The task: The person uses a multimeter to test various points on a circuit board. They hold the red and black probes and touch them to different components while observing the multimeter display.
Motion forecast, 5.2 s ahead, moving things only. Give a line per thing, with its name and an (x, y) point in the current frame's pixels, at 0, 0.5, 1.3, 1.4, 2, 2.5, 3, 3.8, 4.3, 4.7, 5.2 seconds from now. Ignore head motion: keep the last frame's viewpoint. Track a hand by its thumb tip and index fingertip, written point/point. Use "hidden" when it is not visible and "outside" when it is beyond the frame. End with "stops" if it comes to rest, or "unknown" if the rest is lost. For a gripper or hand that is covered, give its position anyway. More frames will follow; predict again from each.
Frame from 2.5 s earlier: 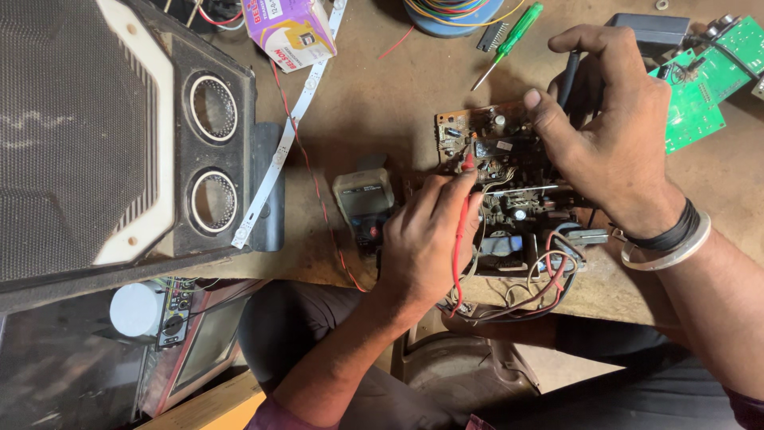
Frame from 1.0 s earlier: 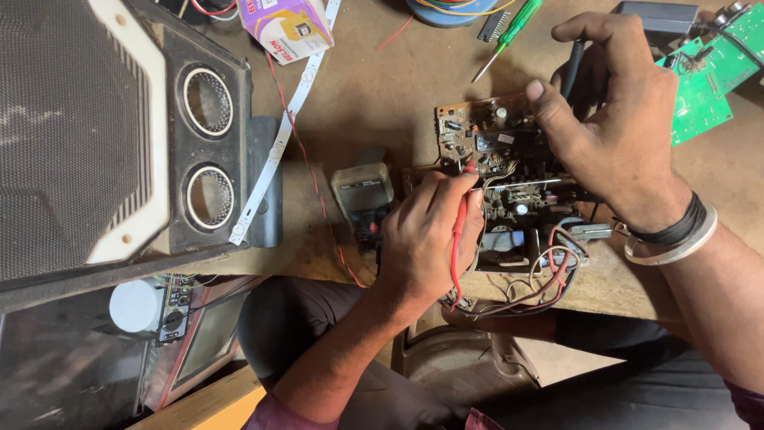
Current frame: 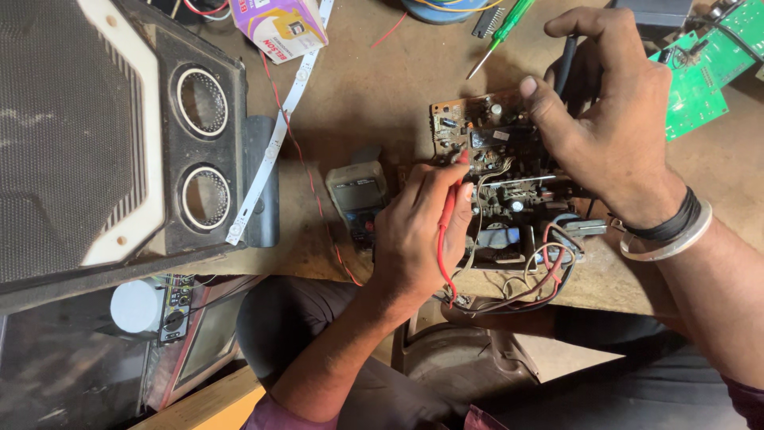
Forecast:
left hand: (469, 187)/(464, 165) (468, 185)/(463, 156) (468, 185)/(463, 163) (466, 184)/(462, 167) (464, 187)/(459, 170) (468, 195)/(464, 173) (468, 191)/(463, 176) (462, 193)/(452, 178) (461, 195)/(448, 180) (465, 192)/(458, 178) (467, 194)/(458, 179)
right hand: (530, 79)/(562, 37) (533, 80)/(560, 35) (534, 81)/(560, 40) (534, 81)/(560, 40) (532, 84)/(558, 44) (532, 81)/(555, 39) (530, 80)/(552, 40) (530, 89)/(552, 50) (535, 94)/(550, 51) (531, 90)/(556, 50) (536, 96)/(560, 53)

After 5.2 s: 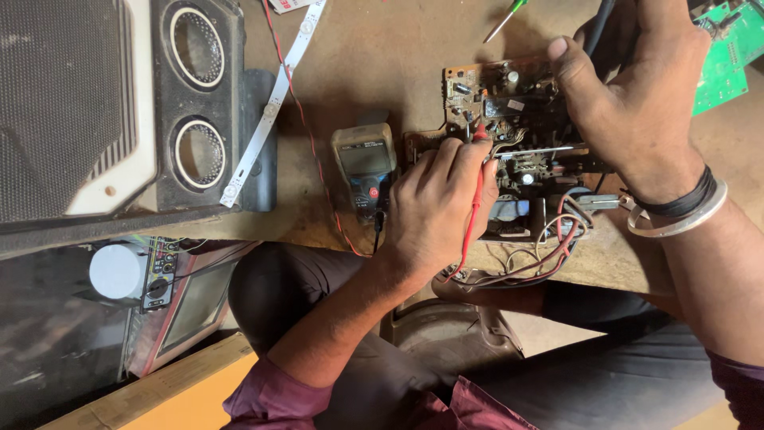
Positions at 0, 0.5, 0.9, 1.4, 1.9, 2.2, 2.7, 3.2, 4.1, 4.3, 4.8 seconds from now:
red and black multimeter probes: (480, 155) (479, 158) (481, 158) (479, 159) (479, 158) (480, 159) (481, 159) (483, 158) (492, 156) (496, 157) (498, 164)
left hand: (494, 164)/(486, 147) (493, 165)/(486, 146) (493, 166)/(485, 148) (494, 165)/(486, 146) (493, 166)/(485, 148) (493, 166)/(485, 147) (496, 167)/(488, 149) (496, 167)/(488, 146) (500, 166)/(501, 146) (501, 165)/(508, 144) (500, 176)/(509, 154)
right hand: (578, 61)/(614, 10) (574, 57)/(611, 5) (575, 57)/(605, 8) (572, 54)/(602, 16) (573, 58)/(602, 21) (574, 56)/(602, 17) (569, 54)/(603, 18) (572, 51)/(604, 13) (574, 43)/outside (573, 49)/outside (581, 54)/outside

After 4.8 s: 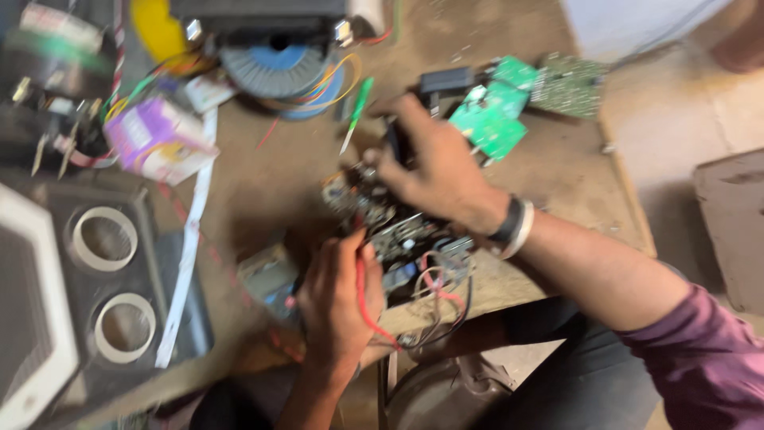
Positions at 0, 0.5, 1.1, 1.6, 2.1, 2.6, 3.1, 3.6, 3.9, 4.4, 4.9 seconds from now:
red and black multimeter probes: (359, 242) (354, 243) (357, 247) (366, 248) (364, 249) (369, 245) (370, 242) (357, 251) (345, 245) (343, 245) (338, 243)
left hand: (366, 250)/(363, 232) (359, 241)/(356, 226) (363, 243)/(360, 232) (371, 245)/(372, 230) (370, 242)/(366, 232) (372, 242)/(373, 228) (378, 235)/(375, 224) (368, 252)/(357, 238) (360, 251)/(348, 235) (354, 248)/(342, 232) (351, 247)/(338, 234)
right hand: (373, 151)/(375, 107) (386, 163)/(390, 106) (385, 166)/(390, 111) (384, 165)/(392, 113) (383, 162)/(391, 111) (383, 164)/(393, 110) (384, 156)/(396, 107) (370, 156)/(375, 113) (368, 151)/(371, 112) (360, 147)/(367, 115) (353, 147)/(360, 117)

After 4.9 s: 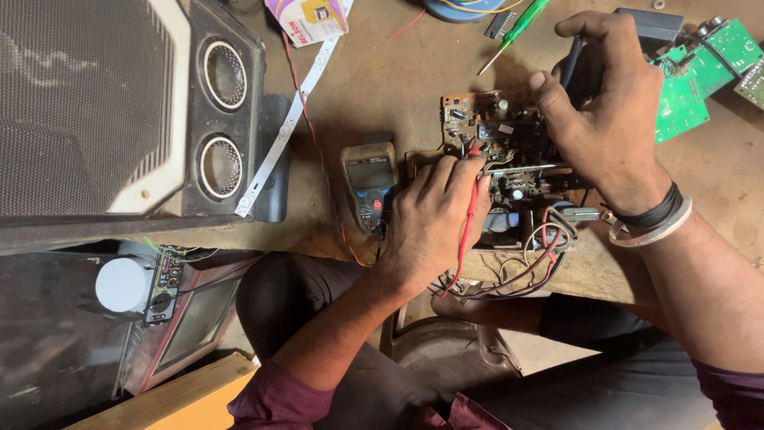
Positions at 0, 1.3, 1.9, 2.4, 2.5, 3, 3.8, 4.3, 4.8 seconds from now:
red and black multimeter probes: (474, 172) (471, 170) (459, 158) (461, 154) (462, 153) (462, 155) (462, 156) (458, 161) (457, 167)
left hand: (486, 181)/(479, 162) (483, 179)/(475, 163) (476, 167)/(466, 146) (476, 168)/(466, 142) (476, 167)/(466, 142) (479, 168)/(467, 145) (477, 170)/(469, 147) (471, 162)/(467, 151) (471, 164)/(468, 156)
right hand: (539, 72)/(571, 36) (552, 82)/(574, 49) (544, 80)/(575, 43) (546, 80)/(568, 65) (547, 83)/(565, 67) (546, 80)/(565, 71) (544, 79)/(562, 69) (546, 81)/(565, 66) (547, 79)/(567, 61)

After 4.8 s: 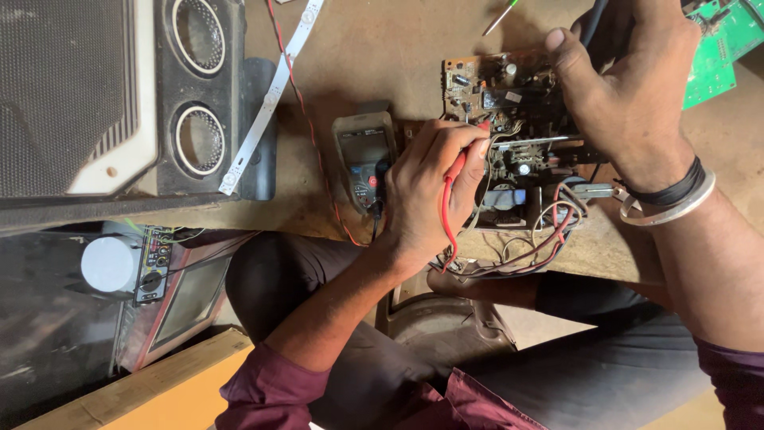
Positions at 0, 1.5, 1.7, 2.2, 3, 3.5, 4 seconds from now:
right hand: (572, 46)/(597, 25) (567, 40)/(611, 1) stops

